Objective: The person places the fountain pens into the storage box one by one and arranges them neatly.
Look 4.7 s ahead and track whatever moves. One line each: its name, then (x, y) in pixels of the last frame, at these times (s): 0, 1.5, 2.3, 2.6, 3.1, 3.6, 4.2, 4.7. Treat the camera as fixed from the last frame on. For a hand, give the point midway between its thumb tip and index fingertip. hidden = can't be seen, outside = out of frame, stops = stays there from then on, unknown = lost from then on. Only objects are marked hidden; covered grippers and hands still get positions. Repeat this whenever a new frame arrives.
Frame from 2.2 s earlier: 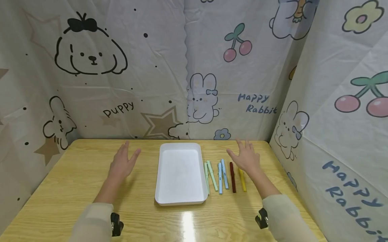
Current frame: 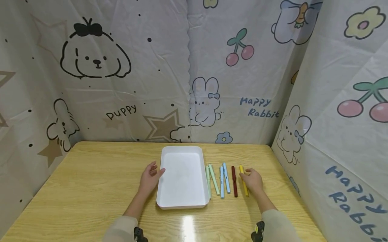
yellow fountain pen: (244, 181) (244, 180) (245, 177) (245, 176) (245, 175) (243, 174) (238, 173) (234, 173)
right hand: (242, 171) (241, 175) (242, 173) (241, 172) (241, 171) (238, 170) (234, 170) (230, 170)

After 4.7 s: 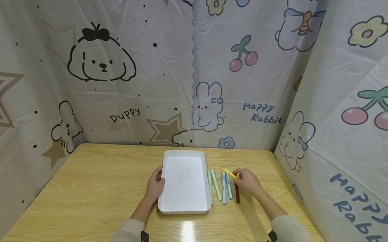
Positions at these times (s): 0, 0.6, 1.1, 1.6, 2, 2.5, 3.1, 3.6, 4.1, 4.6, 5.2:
yellow fountain pen: (236, 178) (234, 178) (232, 180) (228, 181) (225, 183) (222, 185) (218, 186) (213, 188) (209, 190) (204, 191) (198, 194)
right hand: (232, 175) (229, 175) (226, 178) (222, 179) (219, 181) (216, 183) (211, 185) (207, 186) (203, 187) (197, 189) (191, 192)

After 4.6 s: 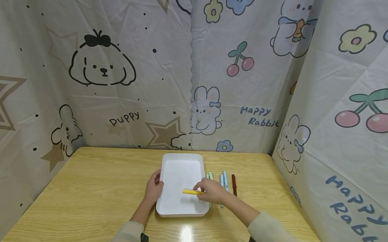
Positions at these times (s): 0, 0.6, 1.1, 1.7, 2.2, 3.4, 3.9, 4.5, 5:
yellow fountain pen: (202, 194) (196, 196) (192, 198) (188, 202) (186, 204) (185, 207) stops
right hand: (196, 191) (190, 194) (186, 196) (182, 200) (181, 202) (180, 205) stops

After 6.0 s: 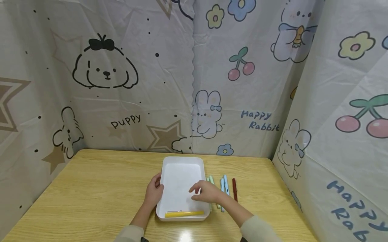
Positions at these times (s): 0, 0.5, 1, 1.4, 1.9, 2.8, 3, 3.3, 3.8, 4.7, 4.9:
right hand: (191, 193) (202, 182) (214, 177) (223, 176) (233, 179) (234, 182) (234, 182) (234, 183) stops

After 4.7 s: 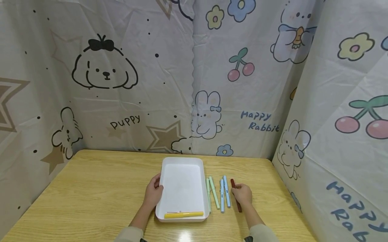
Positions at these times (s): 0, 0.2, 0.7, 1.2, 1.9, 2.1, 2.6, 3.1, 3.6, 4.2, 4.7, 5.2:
dark red fountain pen: (236, 196) (236, 195) (239, 195) (240, 191) (236, 188) (234, 187) (226, 186) (218, 188) (211, 189) (200, 193) (193, 197) (188, 200)
right hand: (233, 186) (233, 186) (234, 186) (233, 183) (228, 182) (226, 182) (217, 183) (209, 186) (202, 189) (192, 193) (185, 197) (181, 200)

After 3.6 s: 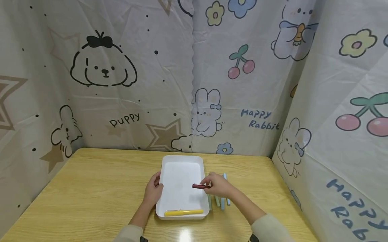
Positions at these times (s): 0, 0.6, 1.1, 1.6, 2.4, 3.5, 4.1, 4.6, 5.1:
dark red fountain pen: (211, 188) (200, 191) (193, 195) (188, 198) (186, 202) (185, 204) (184, 206) stops
right hand: (202, 187) (192, 191) (185, 195) (181, 198) (178, 203) (177, 205) stops

